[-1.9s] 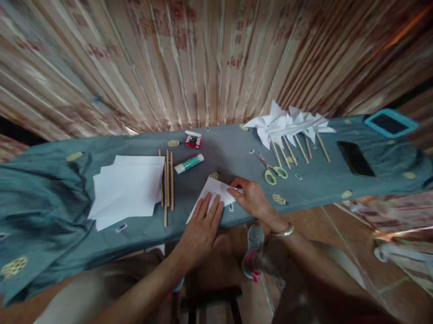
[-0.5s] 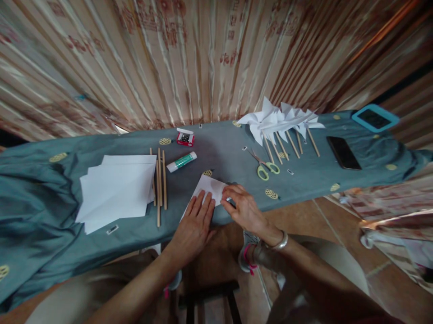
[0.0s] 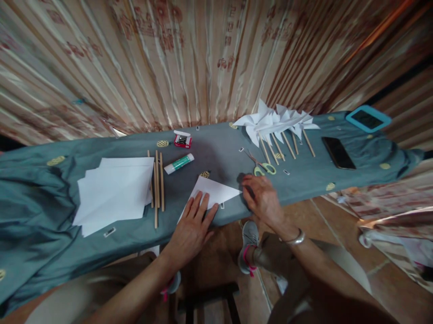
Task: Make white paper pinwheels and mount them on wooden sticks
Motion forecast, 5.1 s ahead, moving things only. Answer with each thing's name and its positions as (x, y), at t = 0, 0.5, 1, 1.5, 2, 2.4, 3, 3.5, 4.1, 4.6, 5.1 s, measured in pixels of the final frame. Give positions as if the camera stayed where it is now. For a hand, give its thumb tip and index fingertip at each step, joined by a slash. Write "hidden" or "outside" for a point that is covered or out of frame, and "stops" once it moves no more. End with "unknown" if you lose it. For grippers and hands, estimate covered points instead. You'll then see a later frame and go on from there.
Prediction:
green-handled scissors: (259, 166) (259, 166) (259, 166) (259, 166) (259, 166) (259, 166) (259, 166) (259, 166) (256, 169) (257, 177) (255, 177)
left hand: (212, 228)/(217, 206) (193, 233)/(201, 212) (165, 248)/(180, 224) (200, 229)/(209, 208) (193, 214)/(183, 186) (194, 198)/(191, 170) (200, 209)/(205, 199) (193, 208)/(211, 194) (213, 219)/(217, 190) (229, 233)/(225, 193) (210, 198)/(214, 183)
right hand: (244, 189)/(238, 187) (223, 205)/(215, 204) (224, 206)/(215, 206) (228, 200)/(223, 203) (220, 195)/(217, 178) (224, 186)/(216, 183) (218, 196)/(214, 201) (224, 179)/(220, 182) (265, 174)/(260, 169) (262, 184)/(262, 181) (257, 183)/(254, 176)

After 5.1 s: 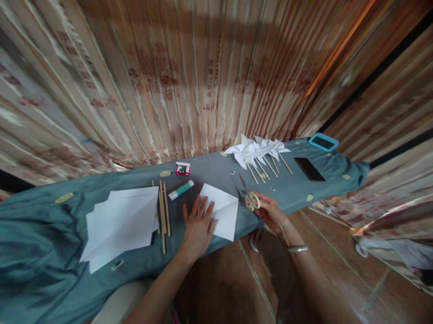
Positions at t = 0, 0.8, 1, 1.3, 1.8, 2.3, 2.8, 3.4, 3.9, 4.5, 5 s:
creased white paper square: (214, 212) (212, 199) (215, 201) (219, 202) (211, 196) (188, 186) (187, 182) (193, 185) stops
green-handled scissors: (248, 195) (245, 196) (247, 194) (243, 193) (236, 192) (231, 200) (227, 221) (225, 220) stops
left hand: (212, 220)/(214, 205) (200, 201)/(198, 196) (203, 203)/(202, 201) (203, 202)/(203, 199) (207, 203)/(203, 196) (184, 194)/(184, 188) (183, 191)/(184, 184) (189, 194)/(192, 189) stops
right hand: (250, 200)/(247, 195) (245, 196)/(242, 196) (245, 196)/(239, 194) (235, 199)/(238, 196) (228, 196)/(230, 193) (226, 203)/(221, 200) (228, 231)/(218, 227) (226, 231)/(218, 226) (226, 231)/(218, 226) (225, 230)/(217, 225) (223, 233)/(216, 226)

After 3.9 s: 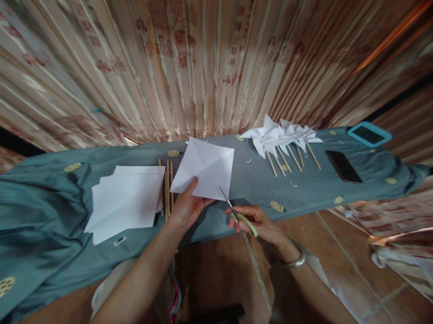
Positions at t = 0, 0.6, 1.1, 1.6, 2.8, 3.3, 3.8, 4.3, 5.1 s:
creased white paper square: (204, 169) (204, 169) (203, 169) (206, 173) (209, 174) (213, 176) (215, 177) stops
left hand: (198, 179)/(202, 176) (198, 179)/(201, 175) (198, 179)/(200, 174) (199, 181)/(203, 177) (204, 182)/(206, 177) (206, 185)/(209, 179) (210, 186)/(212, 181) (211, 188)/(214, 182) (212, 188)/(214, 184)
right hand: (235, 226)/(225, 217) (233, 225)/(224, 216) (230, 226)/(223, 216) (231, 227)/(224, 216) (231, 225)/(224, 214) (233, 224)/(226, 216) (233, 223)/(230, 219) (233, 222)/(233, 221) (232, 221)/(234, 222)

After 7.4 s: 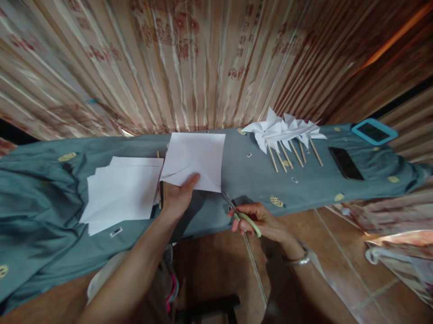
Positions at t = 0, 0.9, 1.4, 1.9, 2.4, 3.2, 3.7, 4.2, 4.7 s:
creased white paper square: (195, 161) (204, 165) (204, 165) (203, 165) (206, 166) (208, 168) (210, 169) (213, 171) (213, 172)
left hand: (199, 174)/(187, 161) (210, 180)/(199, 163) (209, 181)/(197, 164) (206, 180)/(197, 164) (209, 184)/(203, 172) (210, 185)/(204, 173) (212, 186)/(203, 170) (213, 189)/(206, 174) (215, 189)/(207, 176)
right hand: (236, 226)/(230, 221) (235, 225)/(228, 219) (233, 225)/(228, 219) (233, 225)/(227, 218) (233, 226)/(227, 217) (231, 224)/(225, 214) (231, 224)/(223, 214) (231, 223)/(225, 217) (230, 223)/(228, 219)

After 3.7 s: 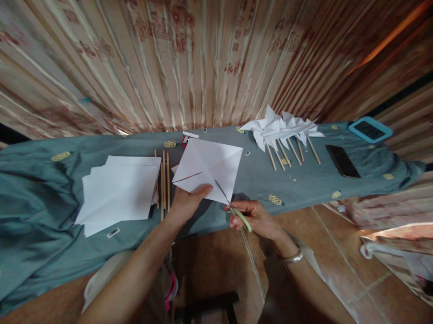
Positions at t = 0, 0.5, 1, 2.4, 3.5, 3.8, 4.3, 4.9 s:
creased white paper square: (209, 168) (211, 170) (212, 171) (213, 173) (203, 167) (226, 189) (231, 182) (206, 164)
green-handled scissors: (232, 208) (232, 208) (232, 208) (234, 207) (263, 206) (276, 186) (265, 184) (240, 180)
left hand: (211, 185)/(202, 169) (212, 188)/(205, 173) (214, 188)/(205, 175) (216, 191)/(209, 178) (204, 184)/(197, 176) (219, 206)/(218, 201) (218, 188)/(220, 185) (213, 181)/(206, 168)
right hand: (230, 223)/(222, 213) (230, 222)/(224, 216) (229, 222)/(227, 218) (228, 219)/(227, 217) (272, 216)/(249, 210) (279, 188)/(258, 183) (251, 189)/(252, 183) (228, 185)/(228, 179)

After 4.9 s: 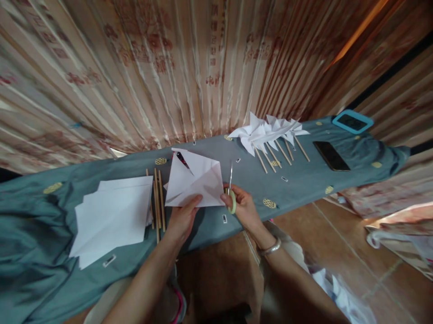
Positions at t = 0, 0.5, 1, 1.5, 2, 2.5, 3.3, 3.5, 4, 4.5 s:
creased white paper square: (196, 179) (181, 171) (188, 173) (190, 174) (190, 174) (190, 170) stops
green-handled scissors: (231, 191) (228, 218) (226, 216) (227, 217) (225, 217) (227, 222) (230, 222) (230, 222) (229, 219) (229, 218)
left hand: (204, 195)/(198, 182) (188, 188)/(181, 176) (196, 192)/(188, 174) (198, 194)/(189, 177) (197, 193)/(187, 178) (198, 194)/(185, 173) (201, 194)/(192, 175) (201, 194)/(193, 175) (200, 193)/(189, 171) (199, 194)/(186, 170)
right hand: (219, 198)/(220, 190) (233, 227)/(219, 228) (233, 228)/(220, 227) (231, 230)/(219, 227) (221, 236)/(218, 225) (224, 241)/(217, 226) (226, 240)/(217, 224) stops

